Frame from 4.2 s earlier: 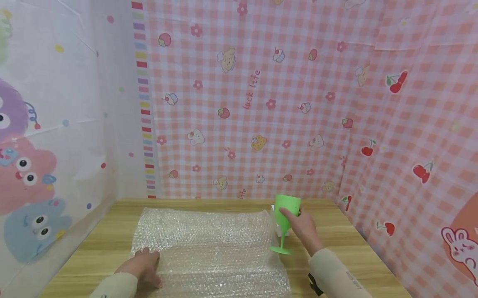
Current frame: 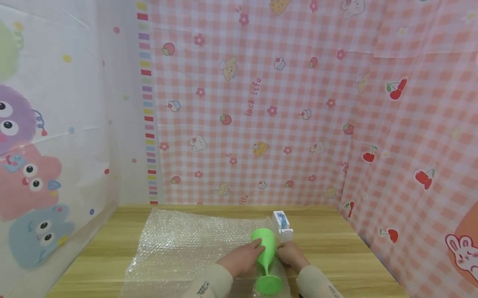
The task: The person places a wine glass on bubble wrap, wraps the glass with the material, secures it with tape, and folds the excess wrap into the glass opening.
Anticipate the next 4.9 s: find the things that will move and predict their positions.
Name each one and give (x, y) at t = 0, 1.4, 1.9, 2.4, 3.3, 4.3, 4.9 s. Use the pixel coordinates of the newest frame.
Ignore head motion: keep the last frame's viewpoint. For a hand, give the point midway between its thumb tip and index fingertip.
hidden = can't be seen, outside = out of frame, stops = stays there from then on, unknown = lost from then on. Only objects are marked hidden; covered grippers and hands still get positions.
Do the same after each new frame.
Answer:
green plastic wine glass: (265, 258) (258, 258) (256, 258) (253, 258) (251, 258) (244, 257) (244, 257)
left hand: (259, 253) (252, 254) (247, 252) (245, 249) (247, 243) (243, 241) (242, 242)

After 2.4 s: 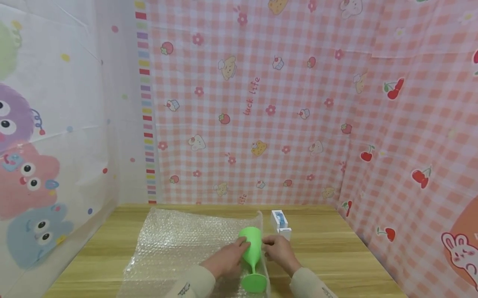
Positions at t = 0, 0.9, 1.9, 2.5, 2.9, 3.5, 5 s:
green plastic wine glass: (252, 257) (249, 257) (242, 256) stops
left hand: (244, 248) (245, 242) (242, 240) (241, 241) (238, 241) stops
right hand: (261, 240) (255, 239) (246, 236) (245, 237) stops

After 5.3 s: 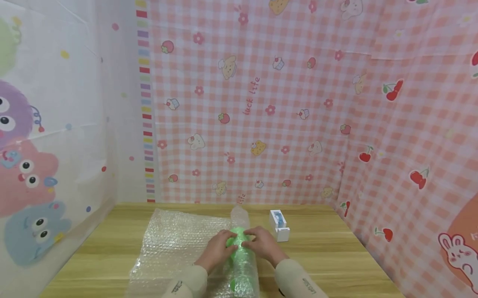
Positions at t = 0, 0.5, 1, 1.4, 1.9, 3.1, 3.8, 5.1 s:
green plastic wine glass: (240, 257) (239, 258) (240, 259) (239, 258) (238, 258) (237, 258) (235, 259) (229, 259)
left hand: (237, 237) (233, 237) (238, 239) (236, 237) (234, 236) (235, 238) (230, 240) (222, 241)
right hand: (241, 235) (239, 234) (242, 235) (241, 236) (240, 236) (241, 237) (236, 237) (232, 236)

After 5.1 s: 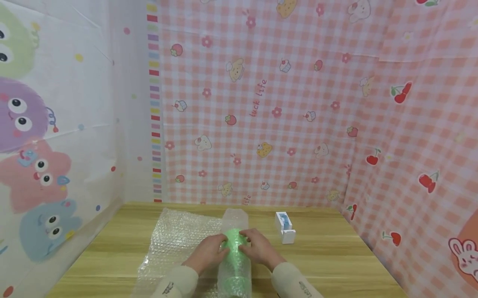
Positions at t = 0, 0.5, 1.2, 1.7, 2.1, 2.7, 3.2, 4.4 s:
green plastic wine glass: (235, 259) (232, 258) (246, 258) (246, 259) (245, 258) (245, 259) (242, 259) (240, 259)
clear bubble wrap sheet: (196, 247) (196, 247) (215, 252) stops
left hand: (228, 241) (225, 240) (235, 248) (234, 248) (233, 244) (235, 239) (231, 237) (230, 239)

